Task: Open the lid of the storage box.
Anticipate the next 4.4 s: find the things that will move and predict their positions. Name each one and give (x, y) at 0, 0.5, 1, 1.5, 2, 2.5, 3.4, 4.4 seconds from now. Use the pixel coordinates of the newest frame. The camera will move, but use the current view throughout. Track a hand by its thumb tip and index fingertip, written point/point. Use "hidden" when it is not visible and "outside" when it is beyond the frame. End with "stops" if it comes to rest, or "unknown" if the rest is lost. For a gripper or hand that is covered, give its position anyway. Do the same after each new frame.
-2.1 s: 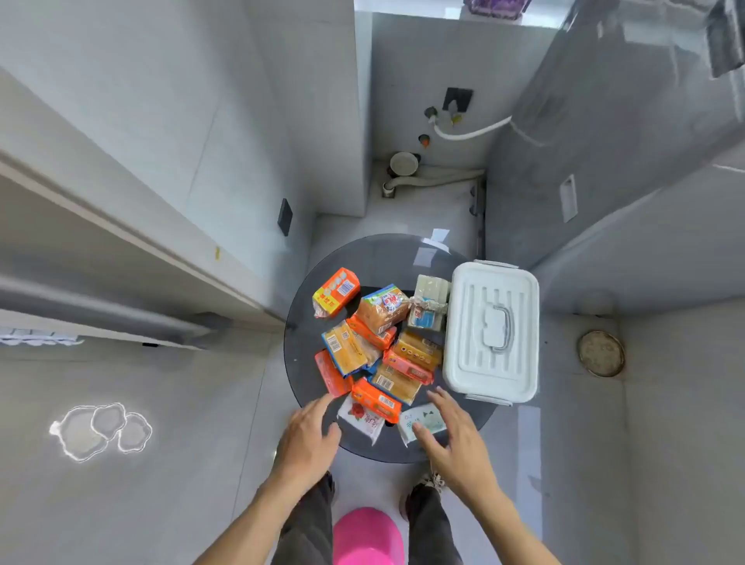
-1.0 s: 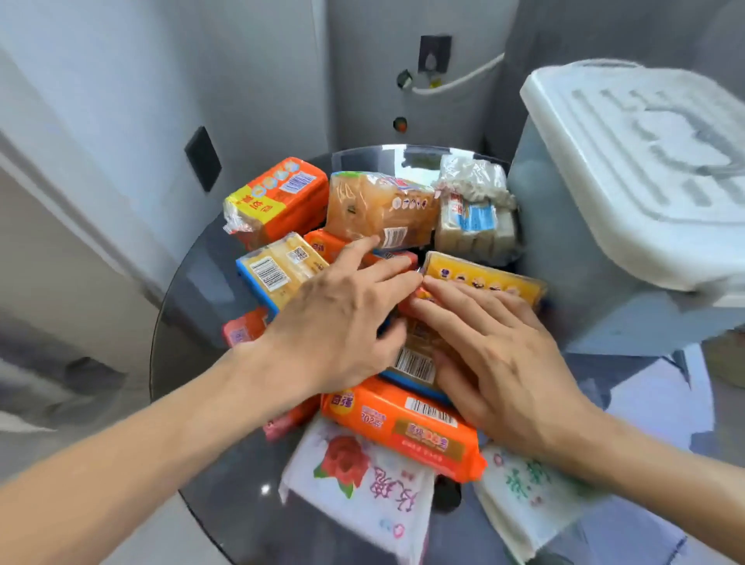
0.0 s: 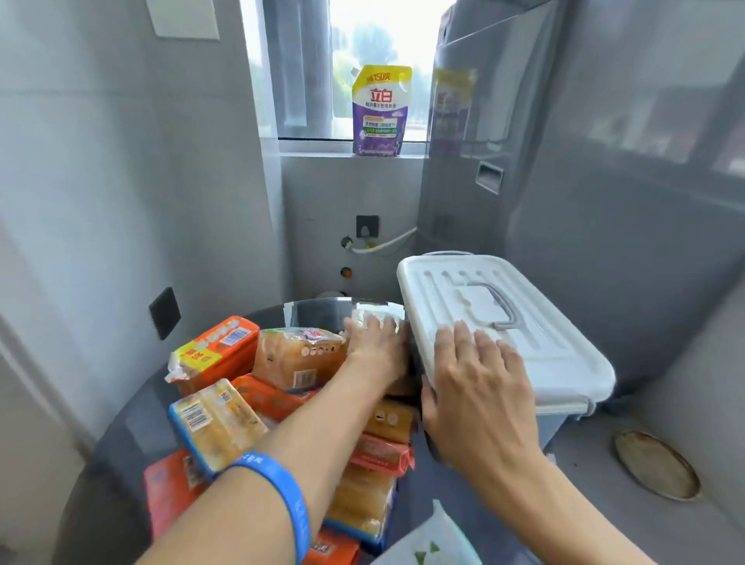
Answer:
white storage box lid: (501, 320) (469, 309) (453, 306) (456, 308) (457, 313) (450, 310) (448, 313) (458, 301)
light blue storage box: (547, 425) (433, 381) (426, 377) (412, 381) (415, 391) (442, 403) (434, 398) (426, 383)
grey-white soap pack in clear wrap: (380, 326) (339, 336) (315, 343) (357, 367) stops
left hand: (400, 361)/(400, 325) (377, 377)/(369, 341) (345, 364)/(351, 343) (347, 275)/(348, 299) (337, 282)/(333, 310) (467, 318)/(468, 295) (438, 304)/(421, 281) (388, 284)/(369, 267)
right hand: (438, 391)/(455, 339) (456, 384)/(445, 340) (497, 380)/(470, 337) (464, 368)/(458, 340) (453, 368)/(459, 344) (521, 327)/(528, 313) (594, 331)/(583, 355) (540, 329)/(556, 314)

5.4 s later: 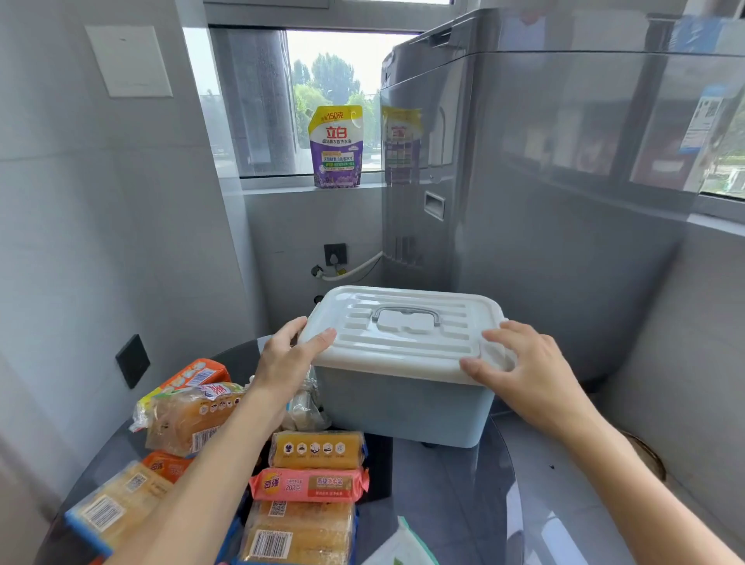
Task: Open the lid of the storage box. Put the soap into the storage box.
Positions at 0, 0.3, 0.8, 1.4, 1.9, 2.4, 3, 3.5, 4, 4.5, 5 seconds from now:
white storage box lid: (405, 328) (405, 330) (405, 325) (419, 322) (503, 248) (464, 357) (419, 420) (427, 458) stops
light blue storage box: (402, 404) (403, 409) (397, 406) (412, 403) (393, 332) (301, 236) (406, 302) (428, 374) (440, 375) (435, 377) (428, 386)
pink wrapped soap bar: (309, 483) (309, 483) (309, 483) (309, 483) (309, 483) (309, 483) (309, 483) (309, 483) (309, 483) (309, 483) (325, 493)
left hand: (328, 333)/(318, 318) (311, 370)/(322, 335) (306, 345)/(309, 333) (400, 367)/(384, 370) (344, 419)/(370, 408) (282, 327)/(302, 316) (359, 361)/(366, 355) (400, 373)/(404, 365) (390, 367)/(388, 361) (368, 362)/(377, 347) (326, 493)/(329, 457)
right hand: (463, 365)/(482, 328) (486, 392)/(486, 338) (467, 385)/(481, 367) (452, 383)/(482, 366) (529, 328)/(552, 337) (474, 412)/(502, 408) (483, 399)/(515, 425) (468, 387)/(477, 349) (472, 396)/(481, 390) (462, 403)/(472, 392) (366, 548)/(349, 509)

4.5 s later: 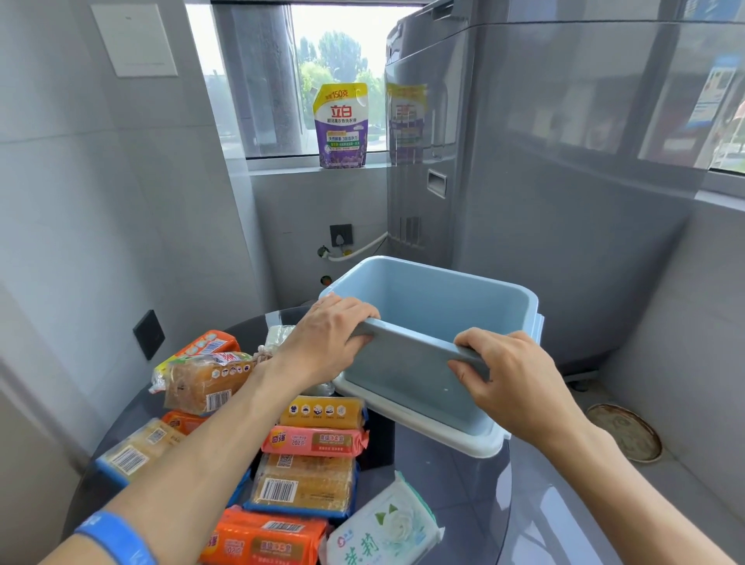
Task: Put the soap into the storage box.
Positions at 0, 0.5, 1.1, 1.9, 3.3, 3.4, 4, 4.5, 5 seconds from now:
pink wrapped soap bar: (314, 440) (310, 456) (314, 456) (265, 388) (348, 252) (378, 262) (379, 329) (372, 323) (372, 323)
orange wrapped soap bar: (265, 539) (265, 539) (265, 539) (265, 539) (456, 281) (458, 308) (436, 318) (432, 322) (394, 327)
white and green jasmine soap pack: (382, 527) (382, 527) (372, 552) (380, 516) (401, 485) stops
left hand: (368, 330)/(377, 317) (328, 446)/(332, 416) (322, 456)/(329, 427) (273, 373)/(275, 373) (367, 239)/(351, 224) (396, 248)/(378, 229) (373, 326)/(381, 326) (372, 318)/(346, 329) (346, 344)/(352, 321)
right hand: (455, 367)/(464, 357) (363, 490)/(348, 459) outside/(348, 504) outside/(373, 488) (452, 273)/(461, 281) (450, 294)/(463, 303) (435, 323)/(461, 326) (438, 338)/(455, 332) (405, 334)/(382, 323)

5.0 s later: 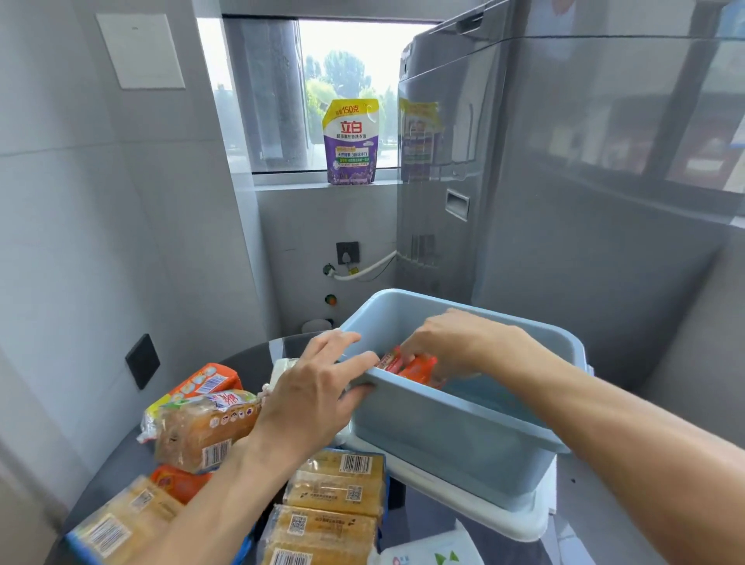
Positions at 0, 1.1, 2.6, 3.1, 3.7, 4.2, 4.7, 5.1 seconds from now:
orange wrapped soap bar: (417, 368) (399, 356) stops
coral red wrapped soap bar: outside outside (217, 548) (487, 303) (445, 359) (446, 371) (441, 372) hidden
yellow soap in blue wrapper: (122, 527) (122, 527) (83, 467) (380, 269) (419, 344) (425, 367) (418, 368) (418, 368)
left hand: (365, 389)/(371, 363) (352, 393)/(361, 352) (90, 525)/(100, 437) (399, 249)/(390, 270) (430, 332)/(418, 348) (411, 363)/(419, 359) (361, 350)/(358, 356) (179, 427)/(187, 418)
right hand: (430, 377)/(403, 363) (414, 360)/(410, 344) (172, 564)/(201, 505) (479, 280)/(497, 267) (451, 343)/(445, 355) (457, 371)/(448, 375) (446, 376)/(442, 358) (297, 401)/(294, 394)

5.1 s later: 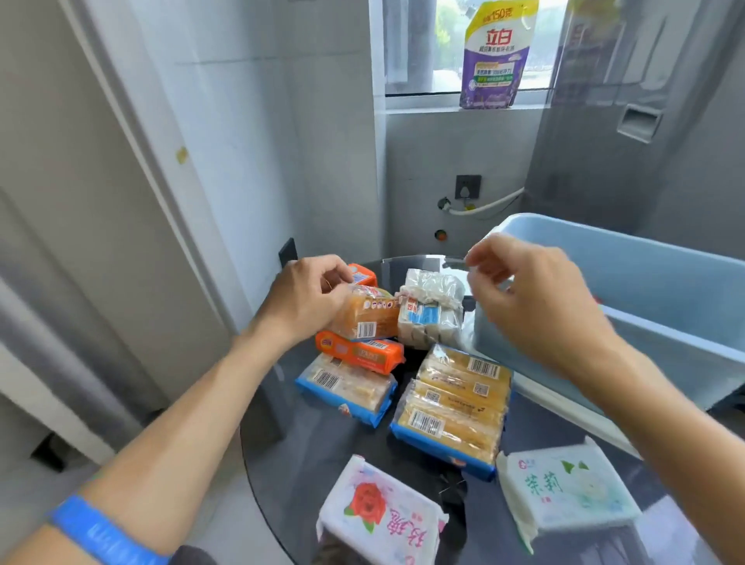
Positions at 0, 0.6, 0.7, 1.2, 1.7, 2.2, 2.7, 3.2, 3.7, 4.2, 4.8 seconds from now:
pale soap in blue wrapper: (347, 388) (353, 391) (354, 394) (364, 400) (345, 358) (582, 206) (608, 281) (614, 292) (622, 313) (610, 307) (610, 307)
orange wrapped soap bar: (361, 351) (358, 352) (356, 351) (407, 331) (507, 278) (710, 267) (650, 298) (656, 317) (651, 327) (638, 327) (635, 321)
left hand: (347, 298)/(353, 293) (325, 407)/(338, 359) (325, 409)/(339, 357) (339, 422)/(349, 369) (347, 381)/(338, 348) (608, 182)/(606, 220) (654, 279)/(636, 297) (622, 295)/(614, 302) (614, 302)/(612, 306) (592, 288)/(528, 296) (384, 323)/(396, 309)
right hand: (463, 286)/(458, 282) (355, 372)/(376, 342) (353, 371)/(379, 344) (408, 314)/(433, 285) (523, 242)/(529, 233) (738, 207)/(713, 230) (659, 256)/(641, 274) (659, 304)/(643, 318) (644, 318)/(656, 331) (641, 311)/(644, 318) (444, 410)/(432, 393)

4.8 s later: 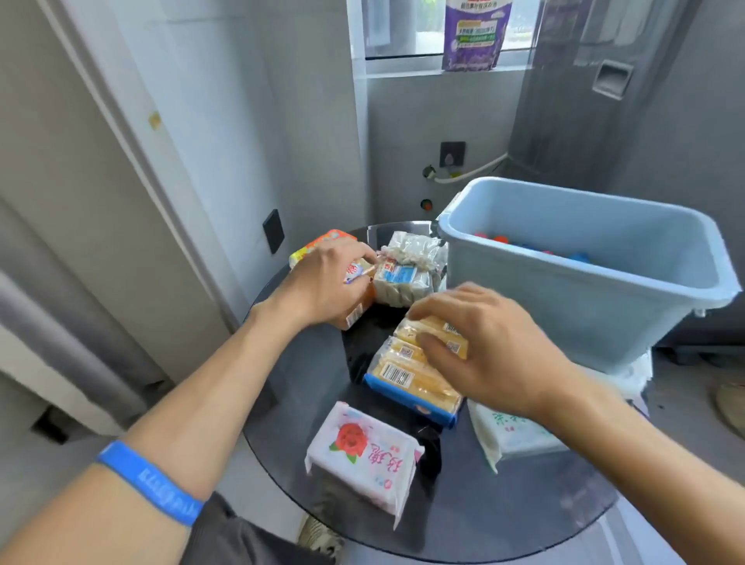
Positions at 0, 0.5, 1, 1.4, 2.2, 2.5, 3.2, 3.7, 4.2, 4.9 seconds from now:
yellow soap bar with blue edge: (436, 333) (436, 333) (436, 333) (436, 333) (436, 333) (443, 334) (442, 316) (653, 242) (650, 286) (652, 272)
yellow soap in blue-green wrapper: (413, 379) (413, 379) (399, 370) (398, 378) (404, 372) (403, 390) (641, 231) outside (729, 235) (712, 233)
left hand: (364, 281)/(375, 267) (326, 261)/(309, 241) (331, 261)/(306, 248) (358, 289)/(335, 253) (362, 297)/(351, 262) (423, 347)/(434, 314) (464, 329)/(454, 300) (676, 215)/(683, 242) (651, 279)/(654, 272) (598, 239)/(544, 258)
right hand: (416, 350)/(405, 337) (357, 411)/(364, 416) (374, 376)/(372, 379) (377, 397)/(372, 356) (393, 405)/(414, 359) (412, 413)/(430, 374) (723, 175)/(652, 193) outside outside (734, 205)/(738, 208)

